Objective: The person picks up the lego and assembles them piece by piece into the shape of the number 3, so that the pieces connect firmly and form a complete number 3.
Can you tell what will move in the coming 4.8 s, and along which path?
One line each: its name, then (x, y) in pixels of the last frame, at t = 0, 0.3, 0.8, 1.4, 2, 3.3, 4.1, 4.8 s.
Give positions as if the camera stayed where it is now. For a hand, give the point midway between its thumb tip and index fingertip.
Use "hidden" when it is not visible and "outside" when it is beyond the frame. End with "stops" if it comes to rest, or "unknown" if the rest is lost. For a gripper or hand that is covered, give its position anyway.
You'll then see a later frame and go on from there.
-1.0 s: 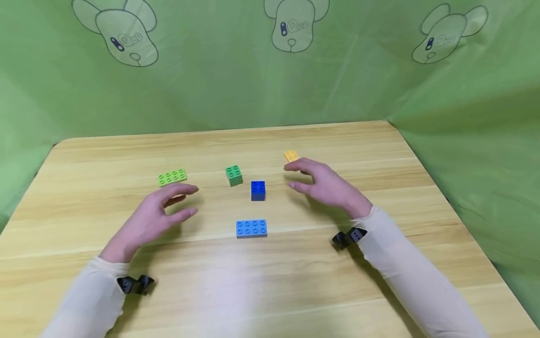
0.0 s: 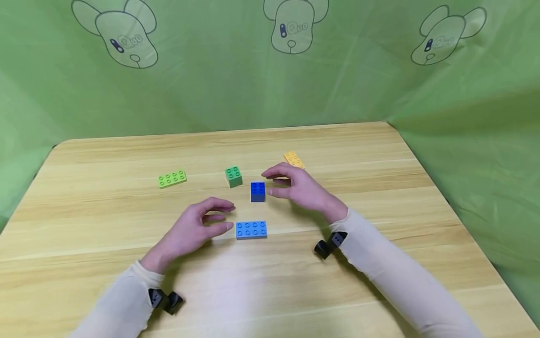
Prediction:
dark blue square brick: (258, 192) (258, 192) (258, 192) (257, 191) (258, 191) (261, 206) (260, 217) (260, 222)
left hand: (246, 214) (255, 215) (262, 225) (261, 228) stops
right hand: (278, 183) (275, 184) (270, 185) (268, 186) (269, 187) (272, 203) (270, 216) (271, 221)

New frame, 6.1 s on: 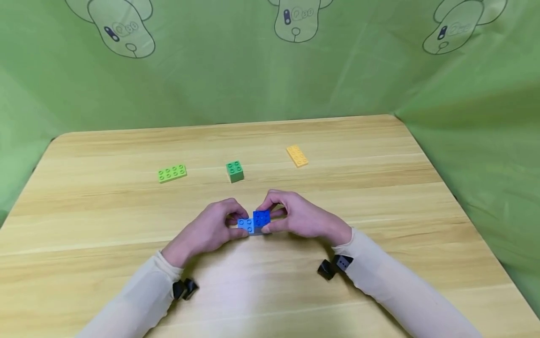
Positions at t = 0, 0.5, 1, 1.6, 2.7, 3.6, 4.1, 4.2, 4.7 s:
left hand: (263, 226) (263, 226) (260, 222) (228, 199) (187, 165) (183, 170) (184, 173) stops

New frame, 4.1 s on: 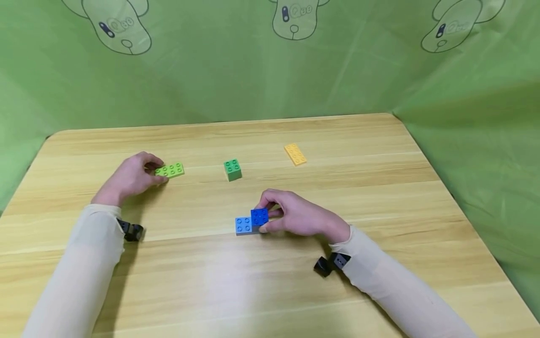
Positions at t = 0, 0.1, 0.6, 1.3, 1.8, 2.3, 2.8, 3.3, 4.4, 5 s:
lime green flat plate: (170, 171) (170, 171) (169, 171) (167, 169) (167, 169) (168, 170) (175, 172) (181, 175) (203, 182) (214, 187)
left hand: (181, 172) (183, 172) (182, 173) (179, 172) (179, 172) (181, 172) (187, 173) (192, 177) (213, 186) (223, 192)

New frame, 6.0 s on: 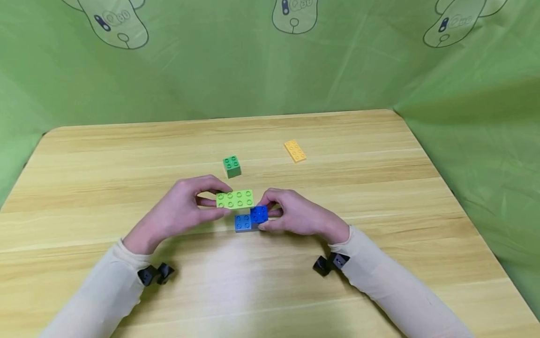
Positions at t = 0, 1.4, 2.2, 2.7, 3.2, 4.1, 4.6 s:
lime green flat plate: (235, 200) (248, 212) stops
left hand: (244, 204) (258, 217) (262, 217) (262, 217) (262, 217) (261, 217) (255, 212)

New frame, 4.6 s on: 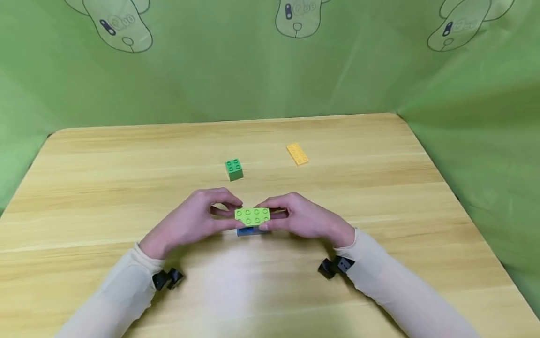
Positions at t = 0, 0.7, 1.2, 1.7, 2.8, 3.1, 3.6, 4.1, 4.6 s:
left hand: (257, 215) (238, 171) (240, 159) (244, 160) (249, 168) stops

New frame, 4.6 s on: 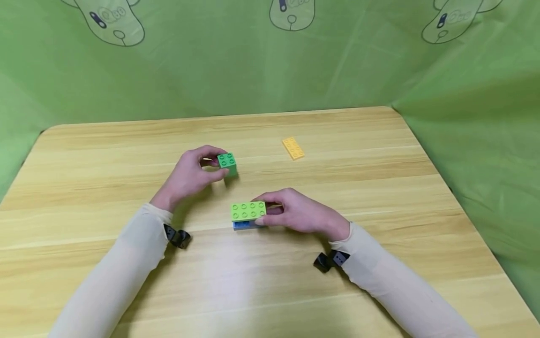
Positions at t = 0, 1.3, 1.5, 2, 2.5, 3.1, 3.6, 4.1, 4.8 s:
green square brick: (227, 164) (238, 172) (240, 174) (249, 183) (253, 192) (256, 198) (258, 202) stops
left hand: (242, 164) (253, 171) (255, 174) (264, 183) (269, 193) (271, 200) (272, 203) (273, 206) (272, 208)

